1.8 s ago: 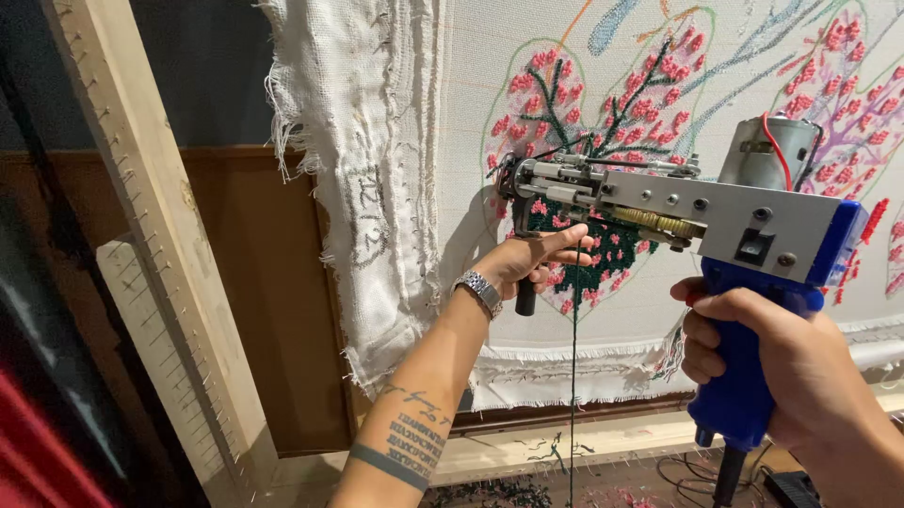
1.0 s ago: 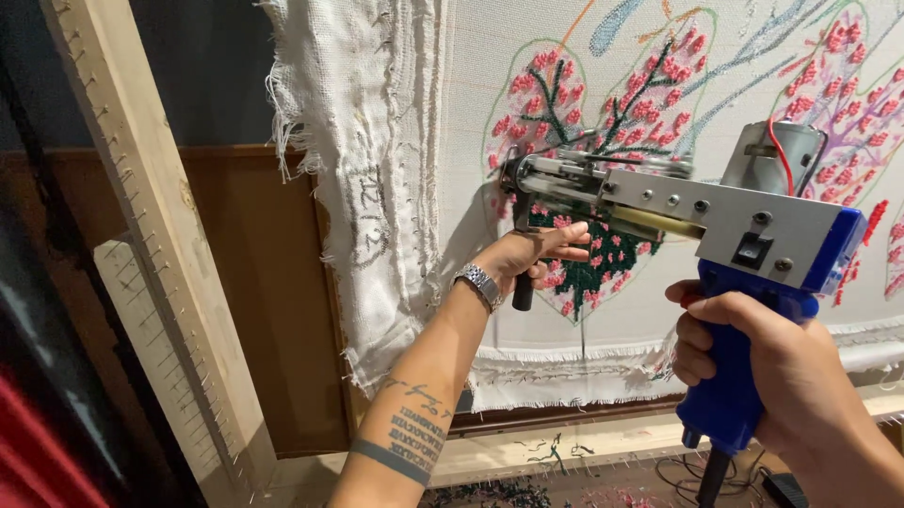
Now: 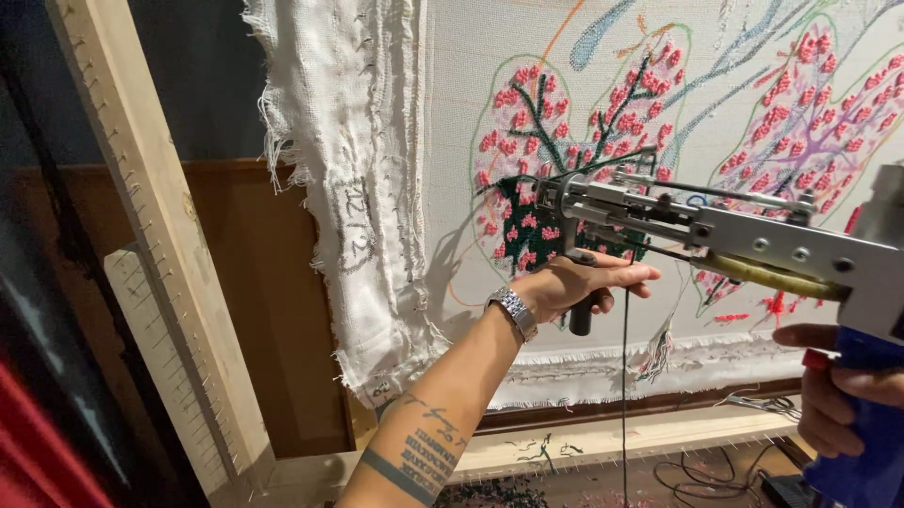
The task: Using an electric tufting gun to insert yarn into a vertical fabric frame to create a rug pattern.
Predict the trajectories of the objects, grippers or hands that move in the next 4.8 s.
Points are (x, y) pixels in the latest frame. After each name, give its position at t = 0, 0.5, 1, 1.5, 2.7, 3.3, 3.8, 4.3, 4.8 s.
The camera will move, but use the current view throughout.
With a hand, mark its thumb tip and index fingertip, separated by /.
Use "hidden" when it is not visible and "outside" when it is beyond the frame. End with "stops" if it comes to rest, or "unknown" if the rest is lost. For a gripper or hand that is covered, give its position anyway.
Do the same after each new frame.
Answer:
blue and silver tufting gun: (798, 257) (798, 268) (778, 292) (762, 297) (764, 304) (738, 325) (703, 345) (701, 343) (702, 334)
dark green yarn strand: (624, 353) (647, 328) (684, 332) (673, 336) (664, 347) (622, 369) (569, 399) (564, 403) (556, 396)
left hand: (641, 270)/(657, 279) (584, 270)/(567, 242) (494, 186)/(476, 184) (484, 182)/(479, 188) (509, 203)/(504, 208) (595, 335)/(585, 308) (565, 370)/(573, 376) (562, 371)/(568, 357) (570, 346)/(570, 348)
right hand: (841, 371)/(777, 331) (827, 386)/(768, 347) (817, 412)/(753, 358) (793, 407)/(729, 354) (809, 415)/(738, 364) (775, 417)/(703, 378) (739, 422)/(686, 397) (737, 418)/(685, 398) (741, 413)/(685, 398)

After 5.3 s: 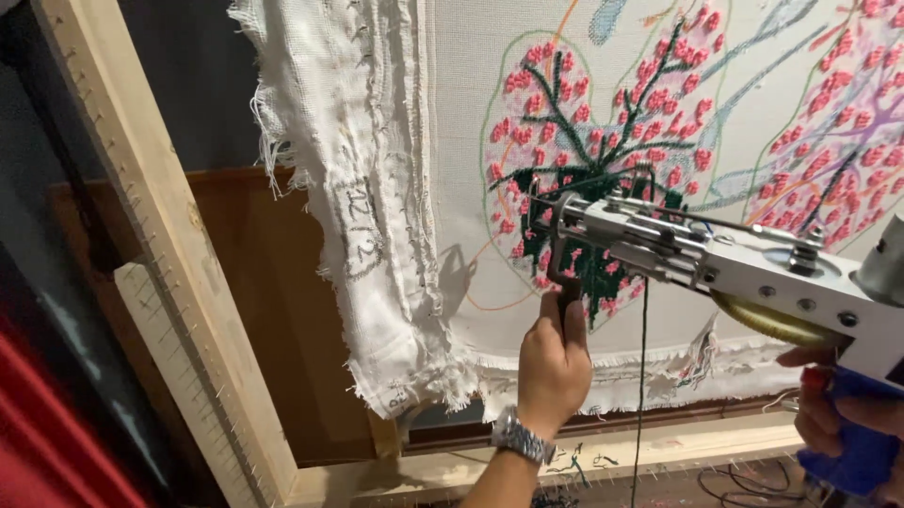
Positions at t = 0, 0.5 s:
blue and silver tufting gun: (798, 294) (784, 238)
dark green yarn strand: (643, 353) (620, 337)
left hand: (574, 303)/(577, 296) (568, 270)/(571, 274)
right hand: (843, 393)/(785, 354) (823, 344)/(797, 300)

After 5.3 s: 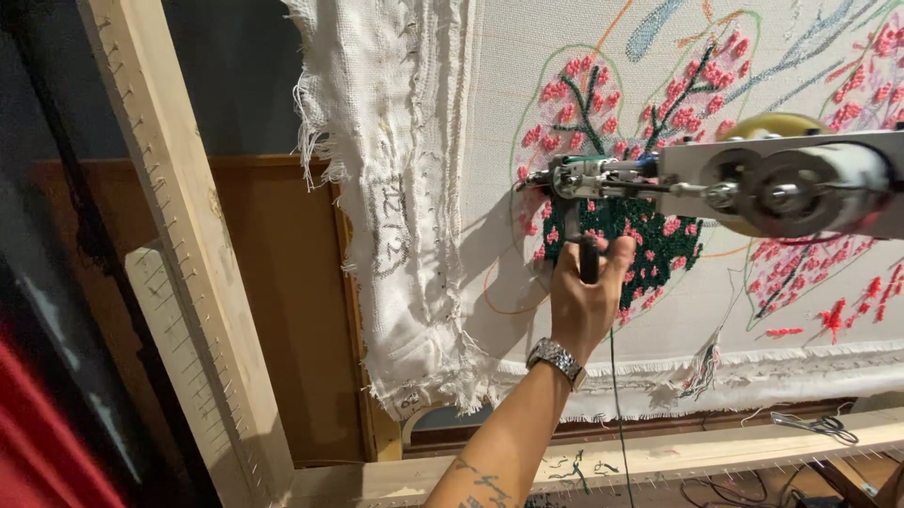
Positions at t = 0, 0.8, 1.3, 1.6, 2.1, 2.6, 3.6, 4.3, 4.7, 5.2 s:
blue and silver tufting gun: (770, 183) (866, 186) (840, 259) (806, 288) (789, 297) (780, 318) (762, 322) (758, 318) (753, 317) (762, 315)
dark green yarn strand: hidden (684, 351) (676, 347) (678, 343) (713, 343) (699, 356) (682, 362) stops
left hand: (617, 244)/(606, 251) (693, 264)/(709, 275) (581, 277)/(563, 243) (519, 196)/(505, 169) (503, 159)/(500, 158) (527, 197)/(523, 167) (524, 168)/(514, 164) (511, 175)/(508, 171) (509, 177)/(504, 176) (511, 178)/(504, 165)

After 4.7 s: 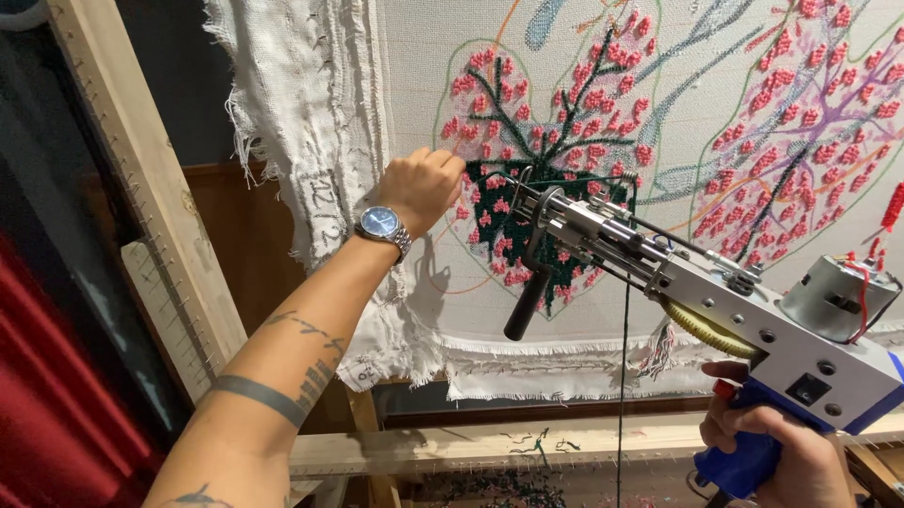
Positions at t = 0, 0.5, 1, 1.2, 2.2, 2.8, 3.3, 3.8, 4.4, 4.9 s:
blue and silver tufting gun: (718, 305) (724, 302) (721, 303) (710, 303) (706, 300) (703, 299) (702, 294) (671, 332) (667, 350) (680, 347)
dark green yarn strand: (623, 353) (627, 355) (627, 353) (620, 352) (620, 352) (612, 350) (611, 350) (557, 378) (524, 403) (534, 399)
left hand: (456, 176)/(450, 175) (455, 176)/(447, 165) (445, 189)/(435, 186) (457, 177)/(453, 169) (440, 182)/(431, 181) (448, 163)/(445, 161) (464, 233)/(467, 247) (539, 341)/(553, 321) (536, 371)/(535, 374) (538, 364)/(549, 359)
right hand: (748, 415)/(709, 377) (749, 419)/(715, 374) (750, 416)/(708, 376) (742, 413)/(703, 378) (740, 412)/(702, 374) (734, 413)/(698, 375) (737, 407)/(699, 370) (711, 420)/(683, 395) (711, 430)/(686, 402) (712, 431)/(690, 410)

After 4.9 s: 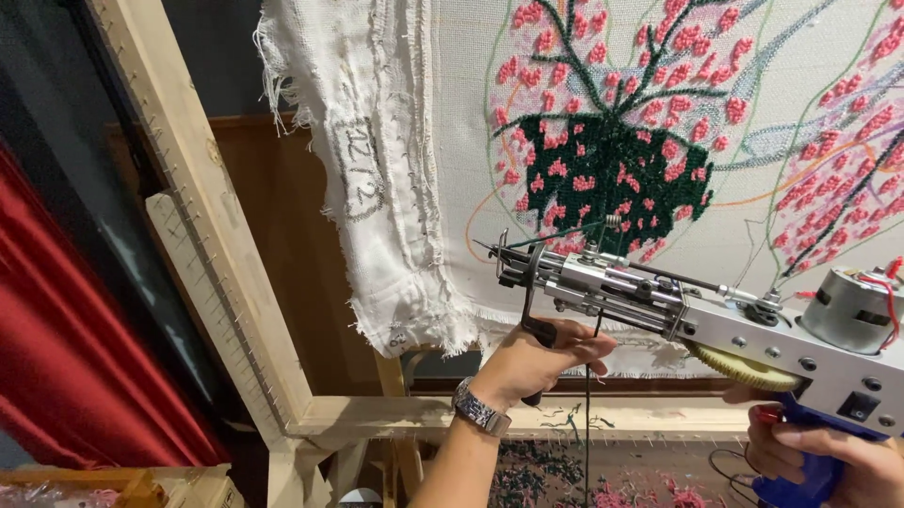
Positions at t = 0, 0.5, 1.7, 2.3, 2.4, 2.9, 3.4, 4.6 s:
blue and silver tufting gun: (766, 341) (771, 351) (693, 326) (746, 336) (748, 334) (751, 340) (751, 336) (764, 346)
dark green yarn strand: (588, 388) (590, 390) (551, 388) (575, 389) stops
left hand: (595, 350)/(607, 345) (603, 338)/(614, 339) (558, 313)/(567, 318) (583, 331)/(594, 324) (580, 333)/(594, 323) (583, 334)/(596, 322) (582, 329)/(592, 321) (599, 341)/(607, 335)
right hand: (789, 436)/(760, 408) (790, 435)/(761, 411) (733, 374)/(713, 375) (828, 388)/(748, 368) (827, 384)/(745, 367) (802, 395)/(748, 394) (821, 375)/(749, 368) (867, 405)/(765, 388)

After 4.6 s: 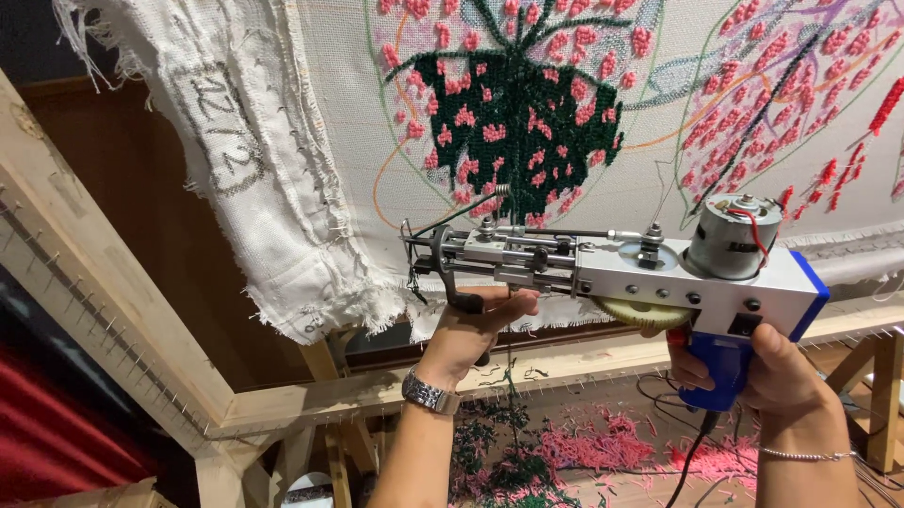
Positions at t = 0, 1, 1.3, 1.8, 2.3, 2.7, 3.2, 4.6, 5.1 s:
blue and silver tufting gun: (678, 288) (640, 285) (647, 264) (744, 261) (806, 134) (719, 119) (673, 114) (551, 146) (575, 133)
dark green yarn strand: (508, 360) (503, 361) (495, 360) (499, 379) (541, 338) (501, 322) (499, 316) (437, 296) (455, 275)
left hand: (524, 304)/(533, 296) (500, 287)/(511, 298) (502, 288)/(514, 297) (518, 297)/(524, 283) (547, 203)/(555, 188) (513, 195)/(516, 179) (501, 197)/(506, 183) (430, 158)/(411, 180) (443, 154)/(420, 180)
right hand: (768, 333)/(680, 328) (663, 359)/(662, 343) (694, 345)/(664, 320) (768, 358)/(735, 335) (784, 304)/(758, 278) (697, 270)/(677, 254) (655, 257)/(636, 245) (472, 256)/(472, 251) (503, 248)/(497, 236)

